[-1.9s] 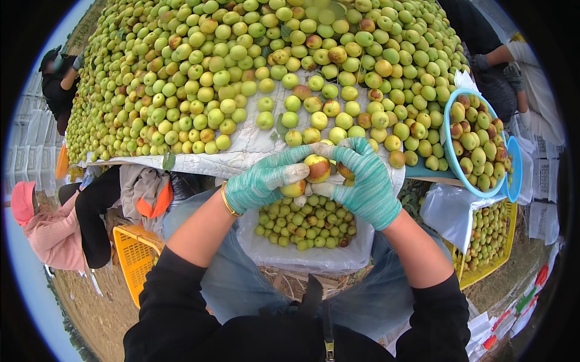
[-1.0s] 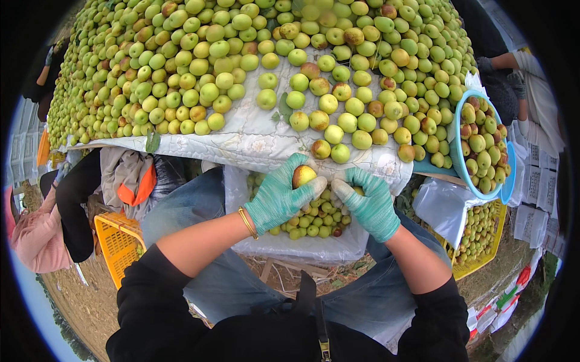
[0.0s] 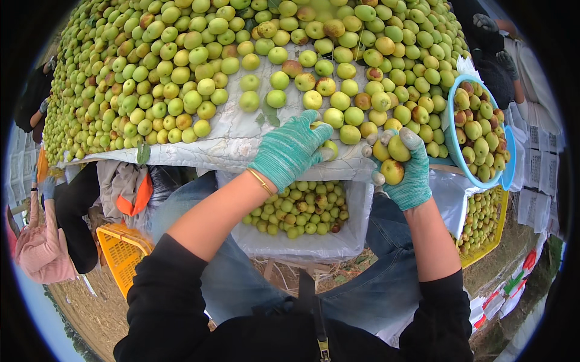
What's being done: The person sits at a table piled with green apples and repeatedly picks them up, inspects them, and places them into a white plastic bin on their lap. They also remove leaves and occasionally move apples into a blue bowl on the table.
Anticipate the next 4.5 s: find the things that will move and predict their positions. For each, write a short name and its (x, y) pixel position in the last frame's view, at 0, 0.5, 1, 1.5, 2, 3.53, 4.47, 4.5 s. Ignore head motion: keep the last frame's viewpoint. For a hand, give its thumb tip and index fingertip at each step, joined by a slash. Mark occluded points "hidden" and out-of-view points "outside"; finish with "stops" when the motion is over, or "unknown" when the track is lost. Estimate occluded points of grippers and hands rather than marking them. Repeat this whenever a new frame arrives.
handful of red-blushed apples: (390, 160) (355, 145) (344, 192) (343, 199) (386, 231) (394, 202) (385, 195) (383, 196)
handful of green apples: (324, 140) (314, 162) (276, 214) hidden hidden hidden hidden hidden
left hand: (322, 156)/(320, 135) (304, 176)/(318, 149) (267, 217)/(273, 212) (283, 219)/(296, 206) (317, 235)/(330, 228) (366, 175)/(367, 138) (310, 202)/(306, 172) (310, 206)/(306, 174)
right hand: (406, 129)/(383, 135) (350, 153)/(353, 130) (335, 201)/(343, 190) (331, 196)/(329, 183) (391, 225)/(377, 203) (408, 193)/(375, 164) (396, 184)/(368, 158) (395, 185)/(365, 160)

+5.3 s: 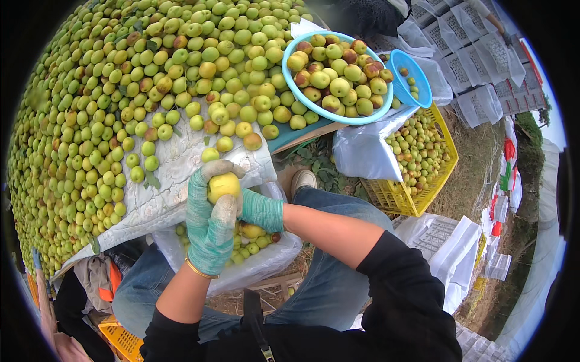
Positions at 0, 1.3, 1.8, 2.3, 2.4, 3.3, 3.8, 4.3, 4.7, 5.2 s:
handful of red-blushed apples: (251, 231) (234, 219) (239, 209) (236, 208) (237, 208) (237, 198) (230, 221) (226, 235) (221, 238) (219, 247)
handful of yellow-green apples: hidden hidden hidden hidden hidden (194, 132) (175, 242) (186, 250) hidden hidden
left hand: (233, 195)/(227, 164) (210, 83)/(213, 63) (167, 94)/(161, 100) (192, 114)/(189, 90) (186, 123)/(189, 100) (200, 146)/(185, 118) (144, 231)/(174, 220) (165, 230)/(189, 234) (157, 235)/(166, 234) (108, 277)/(94, 265)
right hand: (215, 215)/(204, 206) (232, 233)/(222, 216) (230, 227)/(222, 210) (227, 225)/(221, 210) (226, 224)/(223, 206) (238, 163)/(205, 170) (219, 196)/(204, 212) (214, 208)/(198, 221) (211, 210)/(194, 224) (202, 229)/(192, 234)

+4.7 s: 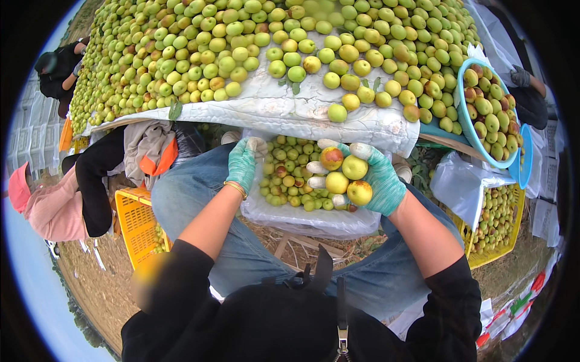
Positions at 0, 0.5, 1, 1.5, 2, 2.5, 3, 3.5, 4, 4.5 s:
handful of red-blushed apples: (345, 176) (337, 183) (345, 183) (364, 175) (387, 161) (512, 132) (513, 119) hidden hidden hidden
red-patched apple: hidden hidden (285, 156) (309, 163) (338, 172) hidden hidden hidden hidden hidden
handful of yellow apples: hidden hidden hidden hidden (351, 102) (351, 102) (355, 97) (349, 95) (306, 130) (302, 143)
yellow-brown apples: hidden hidden hidden hidden (409, 108) (409, 108) (409, 108) (403, 99) (392, 101) (324, 145)
left hand: (253, 136)/(260, 140) (174, 146)/(166, 126) (291, 165)/(293, 151) (303, 193)/(300, 181) (342, 191)/(339, 163) (353, 112)/(357, 88) (359, 109)/(358, 83) (356, 107)/(357, 83) (287, 102)/(321, 106) (286, 121)/(311, 130)
right hand: (358, 144)/(321, 146) (341, 155)/(311, 154) (331, 171)/(336, 167) (352, 181)/(350, 168) (367, 166)/(365, 150) (502, 121)/(515, 122) (507, 111)/(517, 105) (395, 117)/(402, 95) (389, 121)/(393, 98) (317, 161)/(319, 130)

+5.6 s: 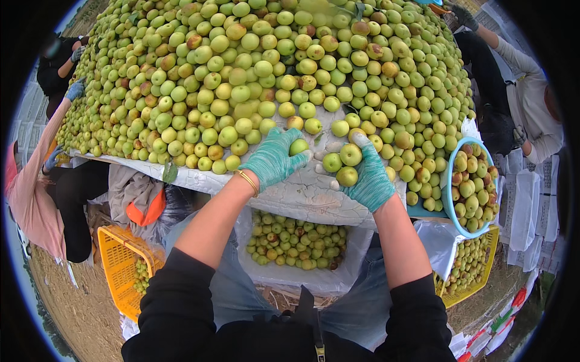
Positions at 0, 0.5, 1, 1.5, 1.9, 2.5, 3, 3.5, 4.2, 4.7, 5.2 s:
three green and yellow apples: (297, 148) (297, 200) hidden hidden hidden hidden hidden hidden hidden hidden hidden
handful of green apples: (343, 164) (336, 237) hidden hidden hidden hidden hidden hidden hidden hidden hidden
pair of yellow apples: hidden hidden hidden hidden hidden (369, 236) (395, 182) (375, 215) (343, 248) (364, 229) (367, 217)
handful of yellow-green apples: hidden hidden hidden hidden hidden (384, 174) (379, 175) (349, 203) hidden hidden hidden
left hand: (309, 158)/(301, 146) (298, 166)/(319, 192) (277, 135)/(285, 112) (291, 149)/(293, 127) (309, 142)/(314, 123) (320, 248)/(325, 235) (369, 160)/(378, 147) (349, 169)/(359, 184) (311, 228)/(307, 198) (398, 102)/(405, 78) (363, 135)/(372, 112)
right hand: (360, 132)/(330, 150) (327, 212)/(315, 210) (412, 236)/(414, 235) (377, 238)/(386, 231) (349, 155)/(345, 141) (369, 222)/(356, 219) (391, 186)/(393, 177) (379, 195)/(362, 190) (332, 240)/(320, 222) (363, 213)/(352, 204) (361, 201)/(356, 193)

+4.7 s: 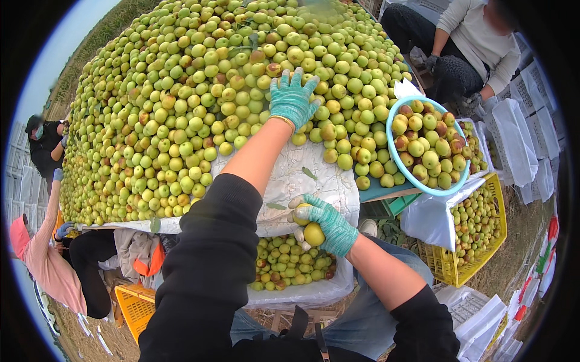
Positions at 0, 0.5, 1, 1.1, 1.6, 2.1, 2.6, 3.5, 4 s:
pair of yellow apples: (309, 225) (313, 214) (311, 220) (313, 219) (307, 196) (292, 226) (375, 183) hidden hidden
yellow-green apples: hidden hidden hidden (278, 109) (229, 186) hidden hidden hidden hidden
left hand: (317, 102)/(315, 78) (298, 144)/(301, 121) (292, 117)/(289, 100) (293, 124)/(290, 113) (213, 165)/(232, 163) (261, 268)/(261, 245) (154, 287)/(143, 278) (284, 208)/(281, 185) (253, 194)/(246, 186)
right hand: (298, 211)/(292, 207) (298, 202)/(297, 197) (296, 208)/(294, 203) (299, 206)/(297, 202) (304, 163)/(289, 174) (300, 195)/(276, 204) (383, 156)/(366, 161) (307, 190)/(296, 177) (303, 201)/(296, 185)

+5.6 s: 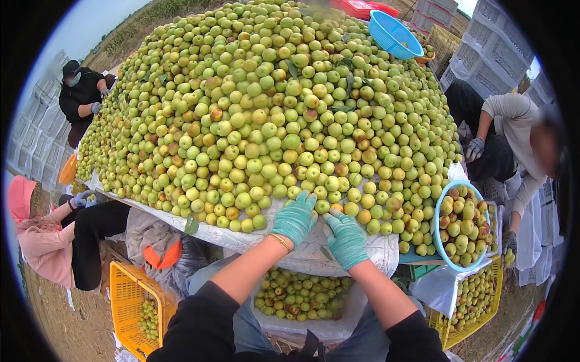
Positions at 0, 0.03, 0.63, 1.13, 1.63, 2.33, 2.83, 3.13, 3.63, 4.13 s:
three green apples: hidden hidden (323, 214) (333, 222) (343, 253) (333, 266) (326, 279) (313, 276) hidden hidden
three green and yellow apples: hidden hidden hidden hidden (209, 173) (257, 219) (295, 261) (294, 284) hidden hidden
handful of pale green apples: hidden hidden hidden hidden hidden hidden hidden hidden (287, 221) (301, 221)
left hand: (317, 222)/(312, 207) (318, 217)/(314, 201) (225, 250)/(222, 235) (187, 216)/(180, 204) (229, 171)/(211, 164) (249, 192)/(264, 200) (282, 240)/(307, 239) (304, 267)/(307, 271) (275, 239)/(260, 197) (302, 219)/(304, 204)
right hand: (330, 234)/(330, 221) (330, 232)/(327, 211) (327, 224)/(320, 206) (326, 231)/(329, 211) (355, 230)/(339, 235) (345, 239)/(320, 254) (310, 281)/(323, 245) (312, 282)/(315, 265) (289, 237)/(306, 193) (299, 242)/(306, 198)

